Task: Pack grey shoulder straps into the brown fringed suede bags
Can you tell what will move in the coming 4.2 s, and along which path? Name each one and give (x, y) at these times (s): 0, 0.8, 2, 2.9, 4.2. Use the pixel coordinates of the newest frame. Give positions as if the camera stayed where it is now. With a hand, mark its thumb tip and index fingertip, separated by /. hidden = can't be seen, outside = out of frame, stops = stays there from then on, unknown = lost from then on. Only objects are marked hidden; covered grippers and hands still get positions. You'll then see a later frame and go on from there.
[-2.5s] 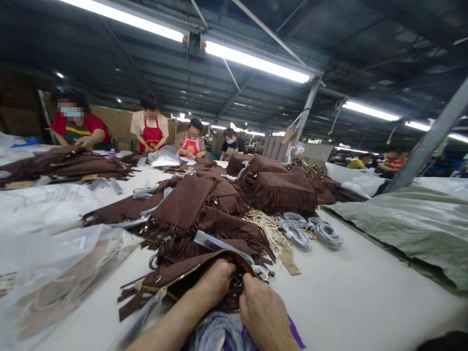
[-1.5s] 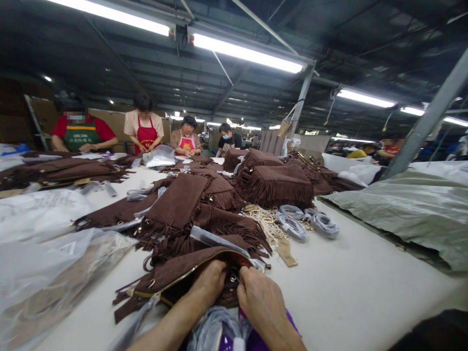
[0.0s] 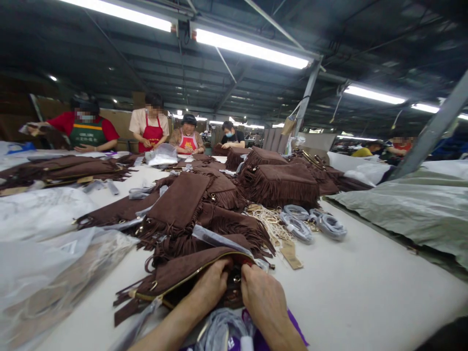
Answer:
left hand: (225, 272)/(237, 263) (223, 271)/(229, 264) (232, 261)/(237, 266) (245, 285)/(244, 290) (247, 282)/(246, 286)
right hand: (249, 275)/(243, 278) (251, 276)/(244, 278) (249, 267)/(249, 272) (254, 278)/(260, 272) (251, 283)/(255, 268)

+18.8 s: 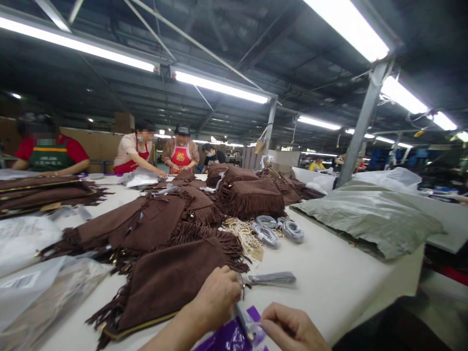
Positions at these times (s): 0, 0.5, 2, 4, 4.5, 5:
left hand: (238, 298)/(238, 310) (232, 284)/(243, 272) (239, 271)/(242, 268) (228, 270)/(232, 269) (223, 251)/(222, 257) (226, 244)/(224, 251)

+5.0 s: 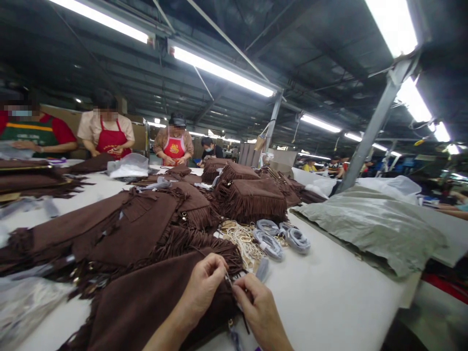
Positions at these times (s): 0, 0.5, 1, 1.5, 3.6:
brown fringed suede bag: (150, 304) (151, 301) (155, 305) (155, 302) (158, 330)
tan hang tag with string: hidden hidden (263, 337) (236, 293) (194, 350)
left hand: (227, 265)/(224, 274) (235, 285)/(237, 291) (228, 290)/(229, 291) (230, 292)/(236, 282) outside
right hand: (235, 286)/(234, 298) (237, 282)/(240, 298) (245, 309)/(245, 313) (245, 290)/(245, 296) outside

